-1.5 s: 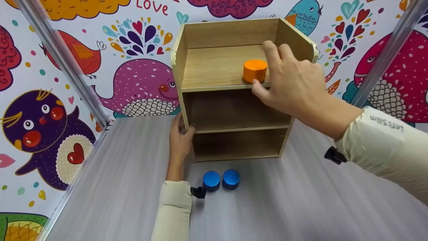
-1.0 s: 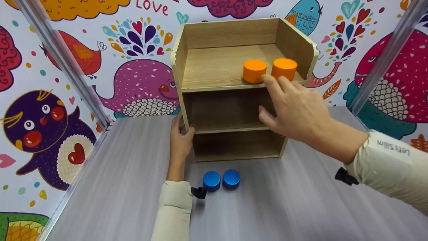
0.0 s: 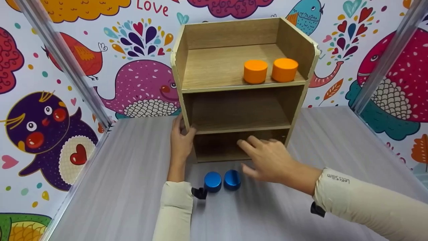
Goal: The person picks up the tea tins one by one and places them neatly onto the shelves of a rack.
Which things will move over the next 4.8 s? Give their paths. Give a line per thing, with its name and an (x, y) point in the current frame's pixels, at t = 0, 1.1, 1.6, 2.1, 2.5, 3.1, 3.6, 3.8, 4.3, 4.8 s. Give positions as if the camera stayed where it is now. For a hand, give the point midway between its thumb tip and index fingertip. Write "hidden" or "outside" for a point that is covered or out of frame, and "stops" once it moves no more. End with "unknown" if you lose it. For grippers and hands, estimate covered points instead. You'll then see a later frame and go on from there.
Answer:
right hand: (240, 157) (234, 175) (234, 180) (232, 182) stops

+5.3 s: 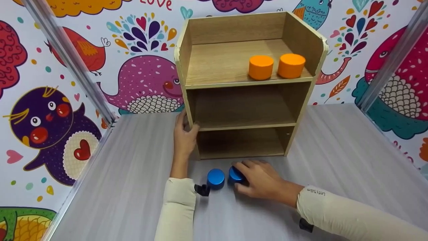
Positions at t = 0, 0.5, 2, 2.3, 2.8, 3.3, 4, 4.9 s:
round blue tea tin: (237, 174) (238, 172) (234, 147) (232, 138) (229, 129) (229, 117) (229, 98) (226, 72)
right hand: (234, 178) (235, 177) (229, 151) (227, 141) (224, 131) (224, 119) (222, 98) (220, 73)

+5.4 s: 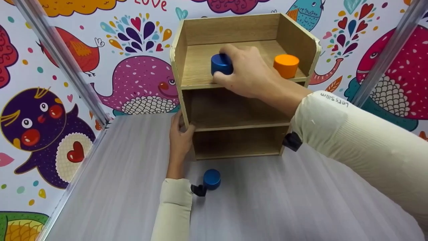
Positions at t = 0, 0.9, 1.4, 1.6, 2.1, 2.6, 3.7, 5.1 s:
right hand: (217, 66) (218, 72) (219, 72) (218, 70) (225, 63) (238, 59) (248, 137) (220, 179)

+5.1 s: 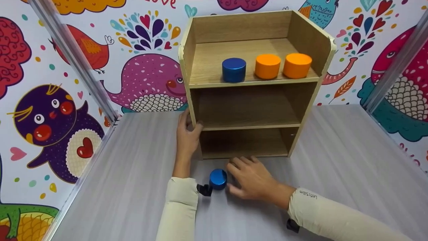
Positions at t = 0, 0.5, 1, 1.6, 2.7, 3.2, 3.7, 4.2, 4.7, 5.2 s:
round blue tea tin: (218, 179) (218, 179) (218, 179) (217, 179) (220, 169) (220, 161) (220, 156) (215, 153) (209, 143) (205, 134)
right hand: (227, 179) (219, 182) (217, 182) (217, 183) (219, 172) (218, 164) (218, 159) (213, 156) (207, 146) (203, 135)

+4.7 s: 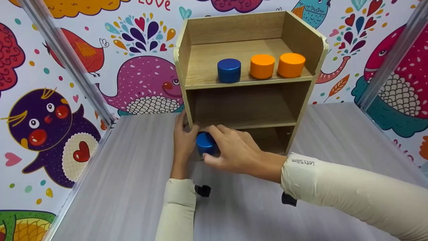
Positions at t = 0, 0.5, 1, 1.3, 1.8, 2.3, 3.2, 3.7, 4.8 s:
round blue tea tin: (207, 144) (202, 134) (200, 121) (200, 112) (195, 95) (195, 82) (196, 72) stops
right hand: (204, 146) (200, 136) (198, 123) (197, 113) (193, 95) (194, 84) (194, 75) (194, 77) (242, 76)

